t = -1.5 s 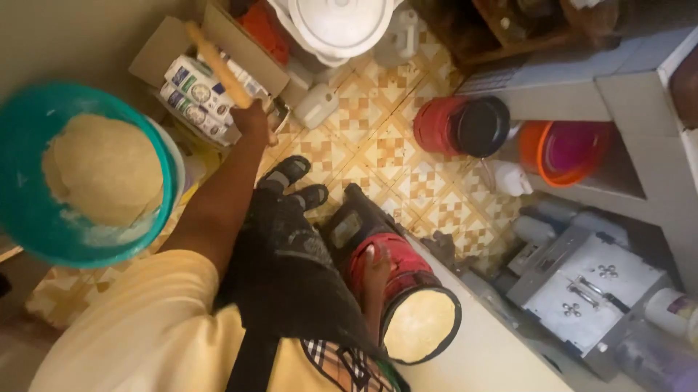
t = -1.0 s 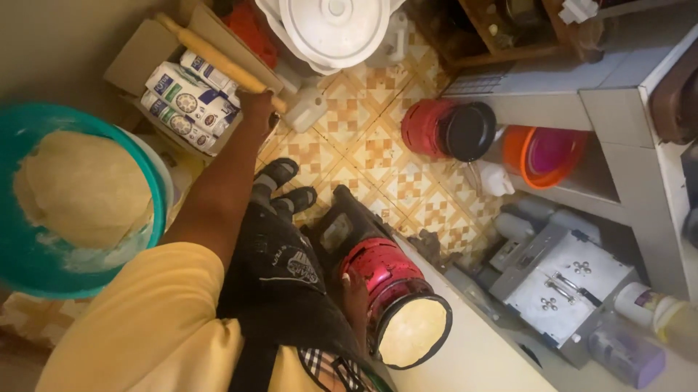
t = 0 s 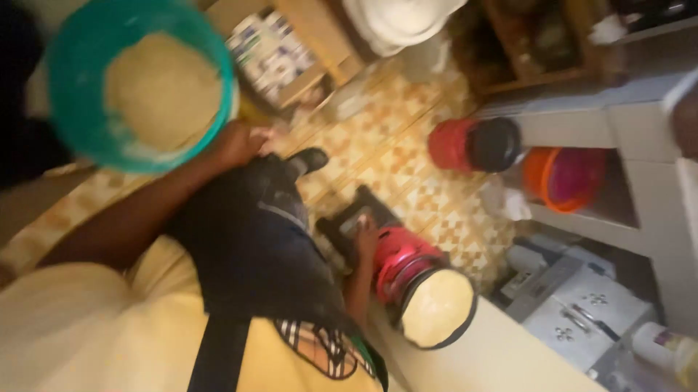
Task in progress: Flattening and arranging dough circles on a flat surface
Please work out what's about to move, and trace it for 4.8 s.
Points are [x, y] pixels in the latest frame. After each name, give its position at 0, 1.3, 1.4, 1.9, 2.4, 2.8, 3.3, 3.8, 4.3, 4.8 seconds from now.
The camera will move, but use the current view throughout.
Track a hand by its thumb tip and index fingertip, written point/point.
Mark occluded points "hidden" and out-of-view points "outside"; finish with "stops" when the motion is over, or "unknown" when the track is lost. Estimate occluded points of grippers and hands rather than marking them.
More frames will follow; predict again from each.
stack of oiled dough circles: [164, 93] [155, 109] [158, 103] [157, 102] [148, 96] [128, 87] [204, 206] outside outside outside
left hand: [265, 143]/[261, 150] [201, 128]/[189, 102] [203, 129]/[187, 98] [201, 133]/[188, 96] [165, 107]/[159, 89] [100, 80]/[122, 85] [168, 235]/[197, 197] outside outside outside
right hand: [345, 228]/[348, 222] [192, 216]/[197, 204] [208, 224]/[210, 216] [220, 228]/[224, 219] [229, 230]/[233, 222] [244, 234]/[245, 227] [225, 303]/[214, 241] outside outside outside

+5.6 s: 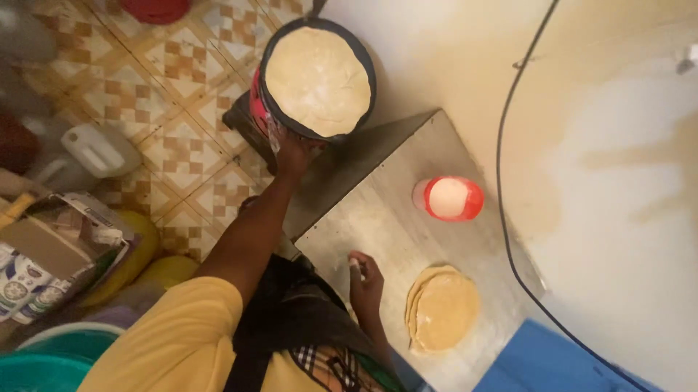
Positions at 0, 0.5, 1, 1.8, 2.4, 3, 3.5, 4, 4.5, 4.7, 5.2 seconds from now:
large pale half-cooked flatbread: [317, 82] [317, 82] [317, 82] [291, 117] [375, 249] stops
oiled golden dough circle: hidden hidden hidden hidden hidden [454, 315] [453, 315] [451, 312] [461, 324] [458, 324] [462, 331]
left hand: [310, 126]/[298, 109] [305, 129]/[281, 123] [310, 125]/[293, 121] [254, 154]/[252, 145] [337, 245]/[342, 224] [401, 301]/[407, 299] [433, 338]/[434, 316] [433, 327]/[423, 310] [444, 329]/[438, 322] [437, 323]/[432, 314] [436, 336]/[435, 316]
right hand: [352, 263]/[348, 256] [337, 230]/[333, 225] [298, 144]/[301, 130] [304, 146]/[297, 129] [410, 298]/[420, 289] [465, 353]/[472, 351] [463, 339]/[480, 337] [465, 336]/[475, 333] [481, 346]/[485, 336] [474, 350]/[478, 341] [477, 360]/[482, 354]

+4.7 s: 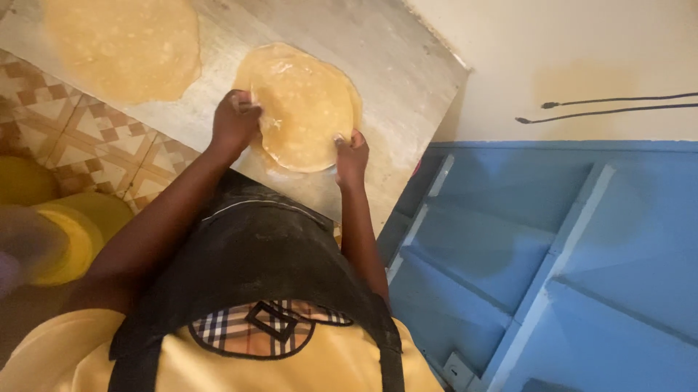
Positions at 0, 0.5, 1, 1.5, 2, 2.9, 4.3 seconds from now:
oiled golden dough circle: [304, 112] [310, 118] [309, 122] [302, 120] [145, 32] [129, 48] [129, 48]
left hand: [257, 109]/[250, 101] [265, 128]/[262, 107] [267, 125]/[262, 112] [258, 116]/[256, 104] [64, 15]/outside [190, 111]/[192, 104] [257, 118]/[251, 104]
right hand: [333, 138]/[339, 128] [334, 147]/[343, 138] [333, 153]/[339, 148] [330, 140]/[336, 130] [219, 64]/[221, 45] [338, 153]/[355, 144] [345, 143]/[353, 138]

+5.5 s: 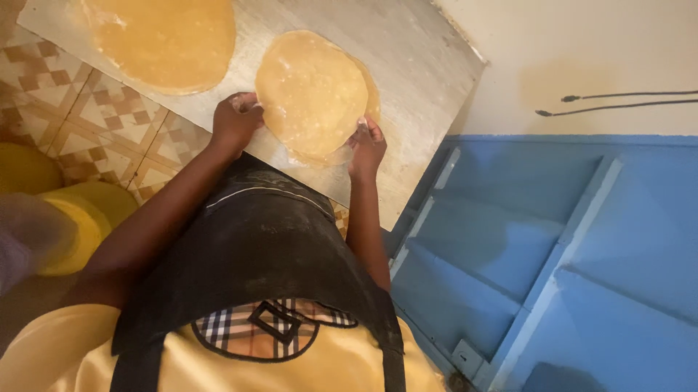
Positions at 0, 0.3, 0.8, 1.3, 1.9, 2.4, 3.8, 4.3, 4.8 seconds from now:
thin pale dough circle: hidden hidden hidden hidden hidden hidden [331, 109] [338, 96] [349, 92]
left hand: [259, 105]/[257, 98] [267, 98]/[266, 87] [274, 123]/[272, 115] [272, 93]/[273, 91] [286, 97]/[285, 93] [281, 96]/[287, 95] [282, 112]/[280, 104] [308, 122]/[312, 113] [305, 113]/[300, 90]
right hand: [363, 124]/[362, 120] [362, 138]/[362, 134] [353, 152]/[355, 147] [366, 148]/[371, 141] [353, 125]/[362, 117] [295, 93]/[296, 88] [360, 133]/[377, 127] [318, 126]/[318, 118] [337, 131]/[337, 122]

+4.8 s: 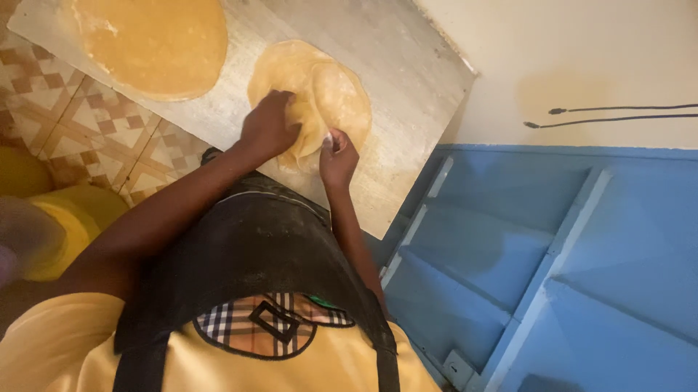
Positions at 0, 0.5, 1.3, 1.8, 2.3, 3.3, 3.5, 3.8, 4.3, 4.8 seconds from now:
thin pale dough circle: [305, 122] [313, 119] [304, 92] [237, 43] outside [410, 120] [408, 92] [411, 93] [413, 92] [419, 92]
thin pale dough circle: [339, 100] [342, 98] [338, 108] [311, 98] [300, 113] [359, 121] stops
left hand: [296, 121]/[292, 97] [302, 99]/[306, 89] [279, 51]/[282, 54] outside outside [434, 73]/[432, 71] [404, 65]/[410, 31] [390, 67]/[393, 41] [388, 65]/[397, 65] [351, 48]/[359, 42]
right hand: [328, 139]/[328, 130] [336, 138]/[337, 127] [364, 105]/[359, 104] [360, 107]/[349, 115] [344, 130]/[343, 131] [444, 130]/[441, 134] [440, 113]/[439, 111] [446, 112]/[449, 106] [445, 113]/[450, 108] [432, 124]/[438, 119]

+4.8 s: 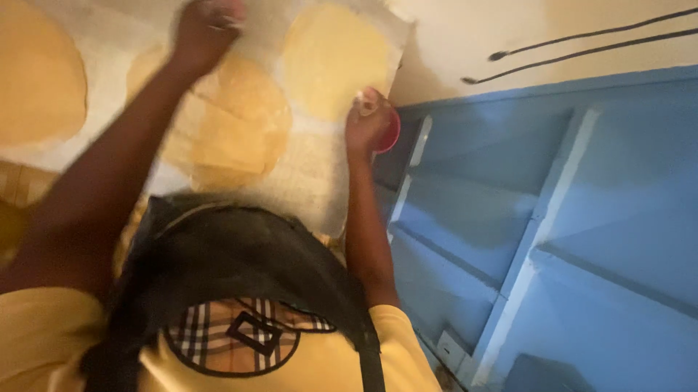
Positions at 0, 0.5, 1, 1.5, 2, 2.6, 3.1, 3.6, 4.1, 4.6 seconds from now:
stack of oiled dough circles: [218, 118] [218, 118] [218, 118] [218, 118] [218, 118] [218, 118] [218, 118] [210, 113] [190, 120] [190, 121]
thin pale dough circle: [216, 133] [192, 145] [216, 128] [226, 110] [289, 116] [331, 62] stops
left hand: [228, 34]/[235, 23] [165, 120]/[166, 103] [192, 73]/[196, 58] [207, 61]/[208, 63] [284, 70]/[288, 65] [297, 33]/[306, 2] [165, 111]/[152, 82] [164, 113]/[148, 92] [140, 146]/[134, 138] [130, 124]/[133, 113]
right hand: [358, 99]/[365, 92] [235, 141]/[234, 137] [266, 130]/[281, 92] [274, 101]/[286, 78] [333, 142]/[351, 121] [371, 88]/[379, 80] [307, 107]/[313, 93] [273, 100]/[279, 89] [242, 93]/[244, 81] [251, 156]/[257, 152]

